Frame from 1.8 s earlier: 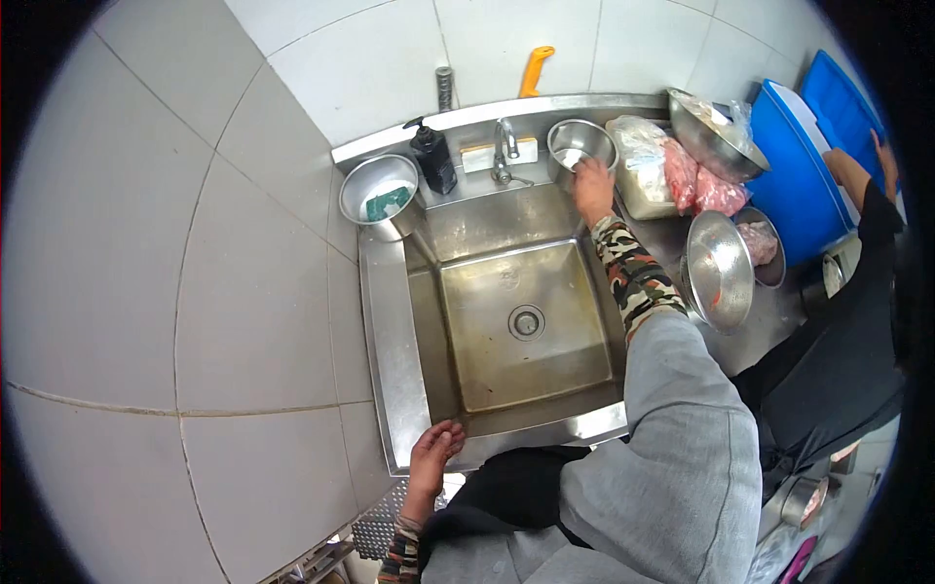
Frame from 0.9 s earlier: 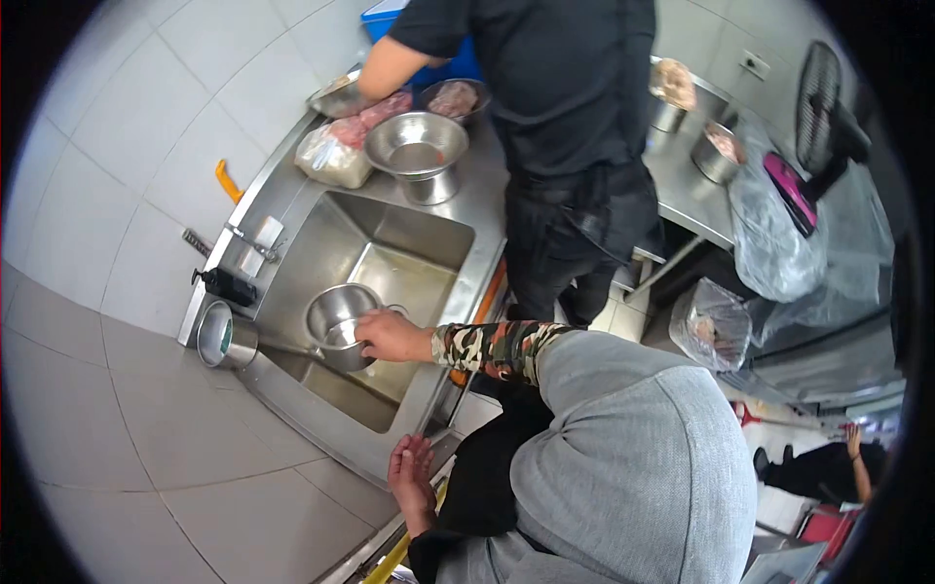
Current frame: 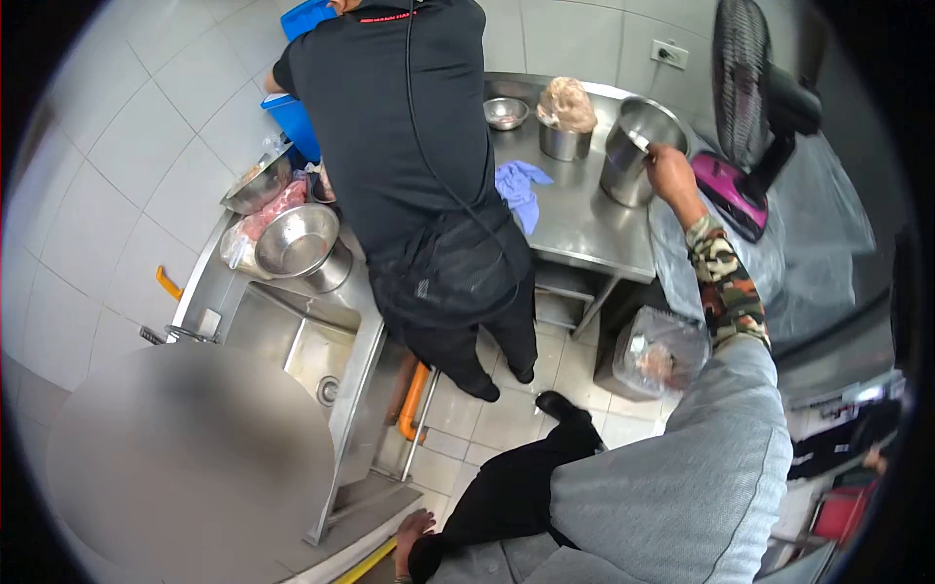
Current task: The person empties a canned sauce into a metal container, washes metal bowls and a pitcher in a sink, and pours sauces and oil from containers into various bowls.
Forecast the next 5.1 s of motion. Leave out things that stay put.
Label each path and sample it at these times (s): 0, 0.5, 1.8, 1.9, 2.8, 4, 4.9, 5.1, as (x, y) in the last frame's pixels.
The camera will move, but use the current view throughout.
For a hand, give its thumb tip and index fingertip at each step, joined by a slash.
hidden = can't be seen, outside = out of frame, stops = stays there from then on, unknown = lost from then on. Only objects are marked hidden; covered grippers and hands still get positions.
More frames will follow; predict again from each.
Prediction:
tall steel container: (638, 150) (625, 130) hidden hidden hidden hidden hidden hidden
left hand: (432, 522)/(432, 515) (523, 556)/(534, 555) (659, 583)/(656, 582) outside unknown
right hand: (650, 162)/(651, 157) (615, 115)/(619, 115) outside outside unknown

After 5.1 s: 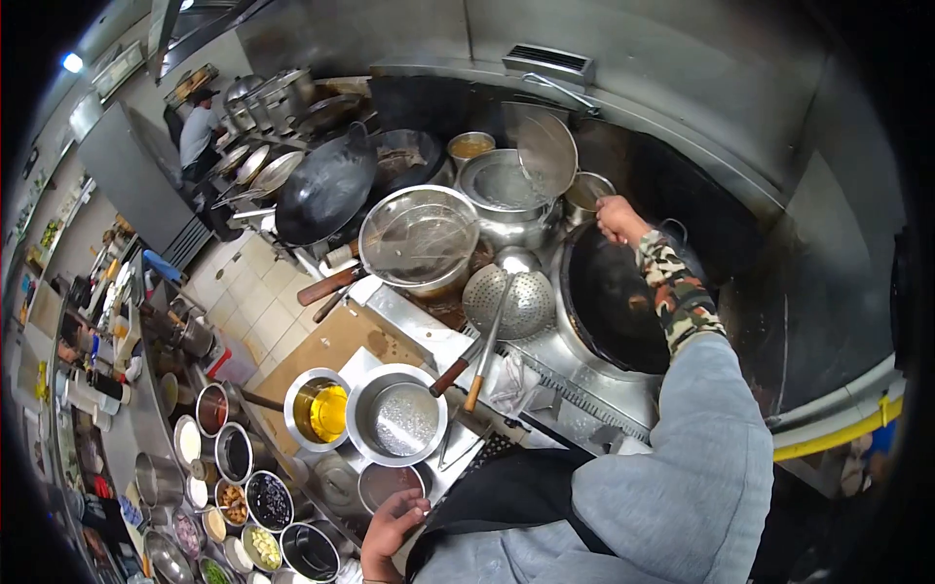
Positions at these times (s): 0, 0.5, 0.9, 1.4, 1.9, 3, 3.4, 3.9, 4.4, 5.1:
long-handled fine mesh strainer: (544, 152) (710, 168) (623, 144) (474, 128) (429, 230) (420, 233) stops
steel bowl of dark sauce: (234, 453) (234, 453) (234, 453) (234, 453) (234, 453) (230, 445) (192, 458) outside outside outside
left hand: (420, 509)/(419, 491) (430, 490)/(430, 475) (437, 494)/(437, 479) (424, 526)/(422, 513) (229, 489)/(231, 493) (215, 468)/(219, 473) (184, 491)/(186, 494) outside outside outside
right hand: (603, 214)/(593, 211) (770, 230)/(773, 207) (766, 225)/(766, 202) (569, 282)/(552, 266) (470, 324)/(465, 331) (507, 403)/(504, 411) (490, 427)/(489, 438) (425, 457)/(431, 467) (423, 494)/(434, 498) outside

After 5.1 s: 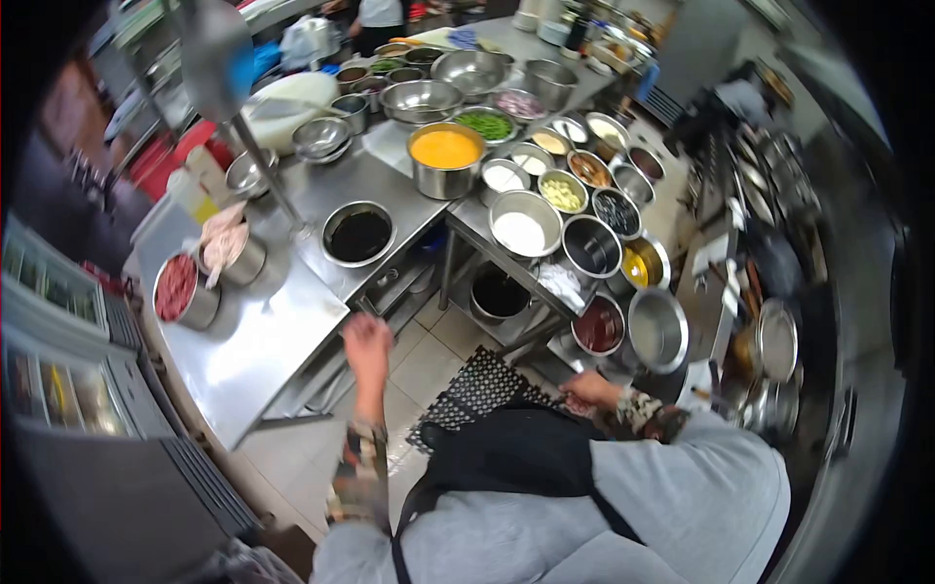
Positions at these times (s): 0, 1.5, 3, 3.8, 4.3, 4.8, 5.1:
left hand: (381, 327)/(373, 325) (178, 472)/(182, 475) (139, 248)/(144, 247) (176, 178)/(176, 183) (200, 146)/(202, 146) (244, 99)/(246, 101) (325, 45)/(322, 46)
right hand: (559, 386)/(566, 397) (277, 111)/(295, 101) (228, 68)/(239, 76) (251, 84)/(260, 88) (235, 79)/(234, 83) (226, 92)/(224, 98) (238, 96)/(223, 115)

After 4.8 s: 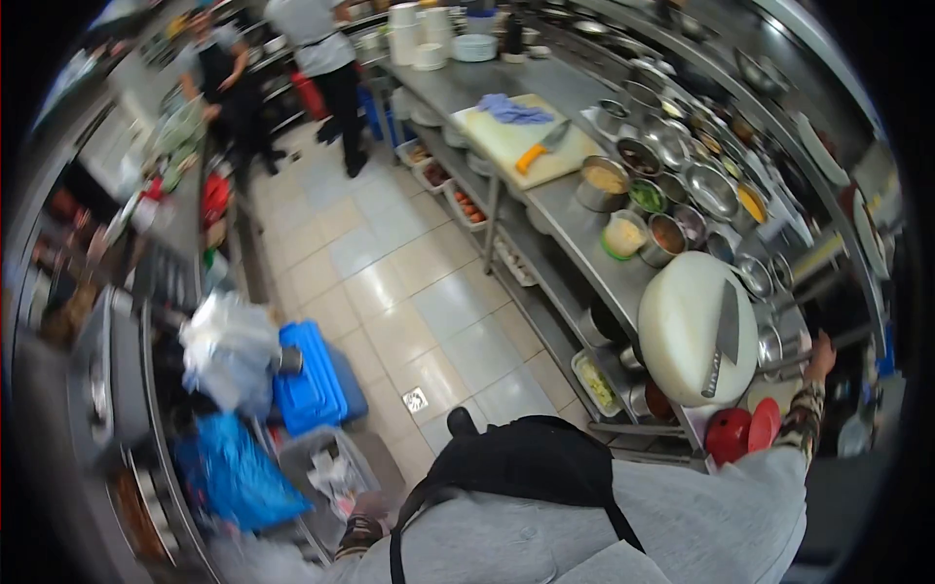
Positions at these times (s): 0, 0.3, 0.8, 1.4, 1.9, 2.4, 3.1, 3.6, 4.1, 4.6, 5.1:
dark sauce bottle with gold flip cap: hidden hidden hidden hidden hidden hidden hidden (519, 41) (495, 74) (501, 296) (610, 467)
left hand: (389, 506)/(386, 501) (330, 310)/(330, 317) (386, 194)/(385, 201) (475, 19)/(474, 18) (515, 12)/(514, 10) (527, 15)/(526, 13) (539, 20)/(539, 17) (540, 26)/(545, 23) (498, 50)/(517, 49) (510, 202)/(526, 219) (824, 351)/(836, 331)
right hand: (825, 327)/(824, 331) (812, 326)/(818, 340) (625, 133)/(627, 131) (555, 94)/(555, 94) (508, 109)/(509, 112) (488, 122)/(489, 124) (490, 116)/(490, 121) (513, 49)/(524, 50) (477, 77)/(485, 85) (504, 286)/(509, 294) (611, 457)/(606, 469)

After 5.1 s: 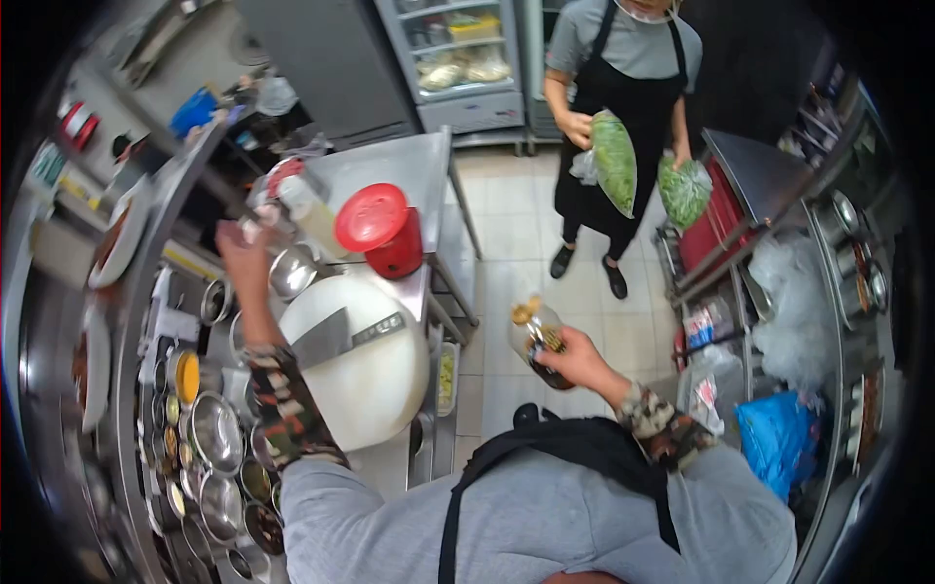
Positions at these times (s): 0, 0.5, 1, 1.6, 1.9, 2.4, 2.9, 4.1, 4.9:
dark sauce bottle with gold flip cap: (545, 346) (508, 195) (486, 128) (451, 85) (412, 80) (327, 92) (305, 117) (156, 278) (130, 403)
left hand: (259, 222)/(230, 219) (232, 178)/(246, 192) (213, 214)/(216, 216) (203, 258)/(207, 267) (261, 182)/(260, 199) (275, 137)/(266, 141) (166, 195)/(163, 189) (163, 261)/(171, 257) (178, 225)/(196, 215)
right hand: (540, 355)/(547, 345) (500, 198)/(508, 199) (483, 127)/(489, 128) (449, 84)/(451, 84) (416, 80)/(415, 78) (328, 88)/(328, 87) (302, 115)/(301, 115) (145, 282)/(151, 279) (125, 417)/(128, 417)

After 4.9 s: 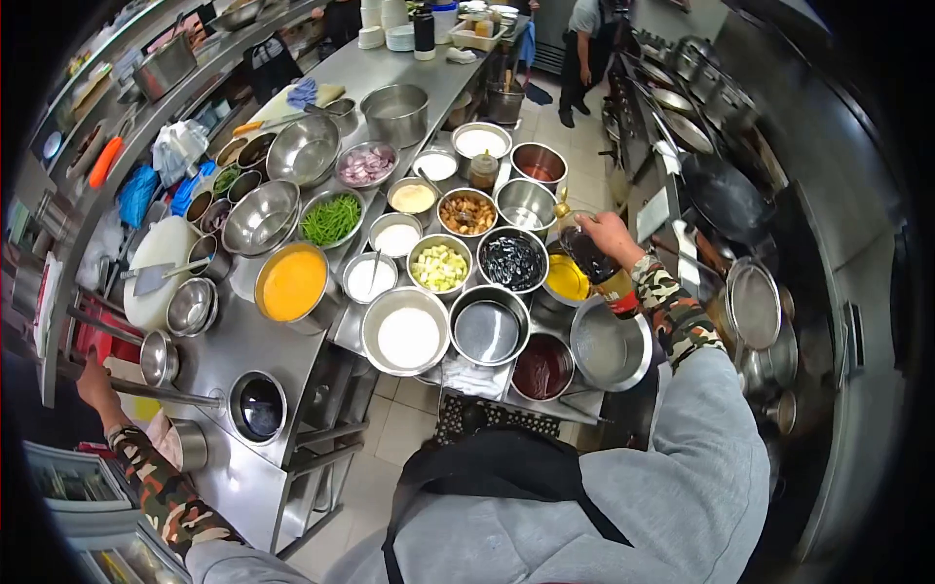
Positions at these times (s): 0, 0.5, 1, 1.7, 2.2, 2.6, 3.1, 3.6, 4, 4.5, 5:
dark sauce bottle with gold flip cap: (596, 260) (586, 239) (592, 230) (594, 223) (598, 218) (596, 206) (596, 201) stops
right hand: (578, 214)/(597, 229) (559, 209)/(581, 211) (553, 206)/(569, 199) (551, 204)/(565, 195) (548, 204)/(563, 193) stops

